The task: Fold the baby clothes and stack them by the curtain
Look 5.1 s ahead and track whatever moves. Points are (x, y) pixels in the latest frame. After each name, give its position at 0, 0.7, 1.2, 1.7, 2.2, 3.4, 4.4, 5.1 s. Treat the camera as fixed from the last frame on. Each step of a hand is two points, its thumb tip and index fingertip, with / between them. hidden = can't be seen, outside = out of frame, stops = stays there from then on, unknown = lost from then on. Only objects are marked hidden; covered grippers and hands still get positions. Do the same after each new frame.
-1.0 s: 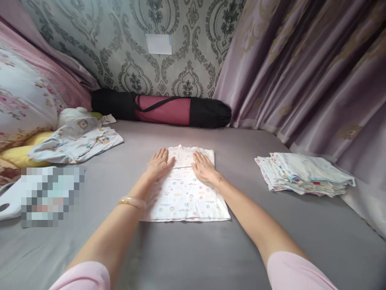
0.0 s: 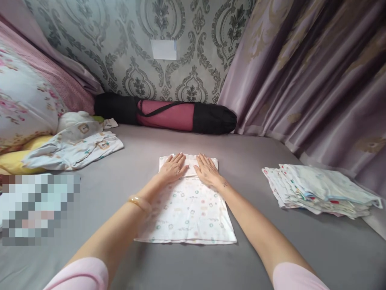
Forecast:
white baby shirt with small pastel print: (188, 200) (188, 200) (188, 200) (188, 200) (188, 200) (188, 196) (190, 190) (190, 181)
left hand: (188, 166)/(186, 156) (180, 169)/(179, 159) (174, 174)/(172, 162) (173, 221)/(179, 199) (142, 247)/(155, 228) (132, 230)/(147, 217) (156, 176)/(158, 175) (162, 164)/(163, 165)

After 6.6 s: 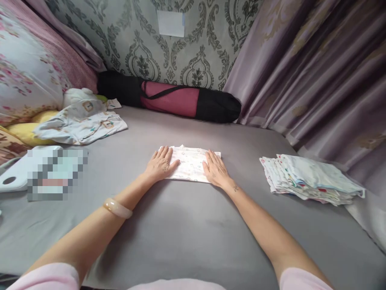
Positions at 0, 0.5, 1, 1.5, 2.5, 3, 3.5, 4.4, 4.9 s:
left hand: (178, 161)/(172, 149) (177, 160)/(170, 149) (189, 160)/(188, 150) (185, 159)/(184, 150) (186, 160)/(185, 152) (179, 159)/(177, 150) (175, 159)/(170, 150) (168, 150)/(167, 147) (173, 153)/(169, 150)
right hand: (203, 163)/(206, 153) (213, 161)/(216, 152) (193, 161)/(193, 150) (191, 161)/(191, 151) (191, 161)/(191, 151) (199, 161)/(199, 151) (204, 162)/(206, 152) (214, 154)/(210, 154) (214, 157)/(212, 154)

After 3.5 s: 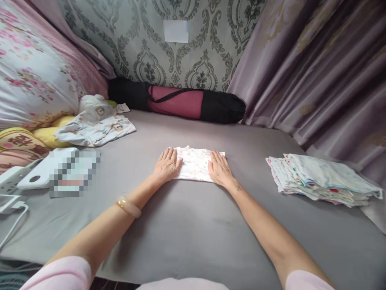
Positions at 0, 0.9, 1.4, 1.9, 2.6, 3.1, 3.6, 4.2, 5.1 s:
white baby shirt with small pastel print: (194, 164) (195, 164) (196, 166) (203, 139) (195, 171) stops
left hand: (181, 160)/(175, 151) (174, 151)/(172, 149) (178, 154)/(175, 152) (177, 133)/(176, 127) (162, 181)/(172, 180) (191, 167)/(193, 158) (189, 166)/(190, 157) (181, 164)/(180, 156) (171, 158)/(172, 153)
right hand: (209, 163)/(210, 153) (219, 154)/(215, 155) (219, 158)/(216, 155) (233, 143)/(232, 140) (235, 187)/(222, 187) (194, 166)/(194, 155) (196, 167)/(195, 156) (207, 166)/(208, 157) (182, 172)/(181, 160)

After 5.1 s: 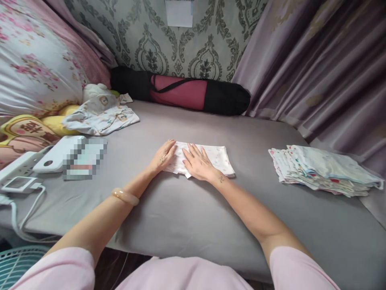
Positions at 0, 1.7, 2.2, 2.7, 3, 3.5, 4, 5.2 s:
white baby shirt with small pastel print: (197, 160) (194, 161) (197, 162) (267, 153) (339, 163) (334, 164) (324, 162) (324, 162)
left hand: (175, 147)/(177, 142) (177, 154)/(171, 154) (186, 149)/(181, 141) unknown
right hand: (186, 160)/(185, 149) (223, 160)/(224, 161) (228, 163)/(227, 157) (321, 159)/(314, 151) outside (382, 172)/(370, 159) (356, 158)/(349, 157) (295, 149)/(300, 149)

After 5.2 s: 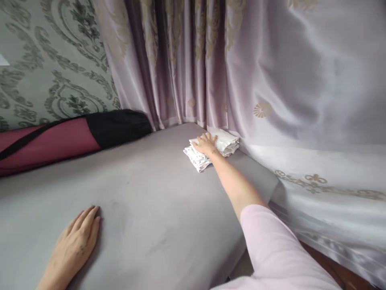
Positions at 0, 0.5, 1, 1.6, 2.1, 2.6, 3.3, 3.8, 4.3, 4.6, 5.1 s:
lion-print long-sleeved baby shirt: outside outside outside outside hidden hidden outside (76, 195) (127, 176) (62, 186) (84, 203)
left hand: (97, 220)/(99, 207) (98, 222)/(100, 208) (98, 218)/(105, 207) outside unknown
right hand: (193, 141)/(198, 139) (161, 161)/(162, 156) (105, 205)/(105, 202) (104, 201)/(102, 194) (102, 201)/(103, 193) (103, 201)/(103, 193) (82, 196)/(69, 185) (86, 158)/(94, 155) (137, 134)/(132, 127) (118, 149)/(115, 147) (124, 165)/(130, 166)

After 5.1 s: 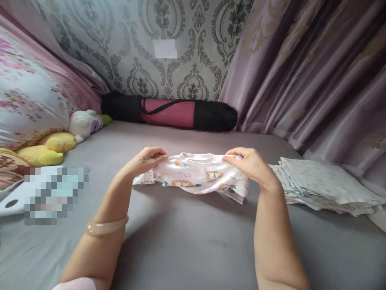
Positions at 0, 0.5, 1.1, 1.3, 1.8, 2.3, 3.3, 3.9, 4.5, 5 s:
lion-print long-sleeved baby shirt: (194, 173) (193, 177) (193, 177) (194, 177) (195, 173) (197, 127) (192, 149) (194, 160) (193, 122) (190, 151)
left hand: (170, 160)/(166, 161) (179, 160)/(178, 161) (182, 160)/(179, 162) (181, 158)/(180, 160) (173, 155)/(172, 158) (127, 80)/(139, 69) (161, 105)/(162, 110) (160, 104)/(161, 106) (154, 96)/(158, 104) (151, 96)/(155, 97)
right hand: (224, 158)/(224, 159) (220, 159)/(214, 157) (213, 160)/(213, 161) (215, 157)/(213, 163) (216, 153)/(215, 151) (259, 100)/(252, 91) (223, 137)/(223, 134) (224, 115)/(224, 116) (227, 110)/(223, 110) (232, 105)/(232, 107)

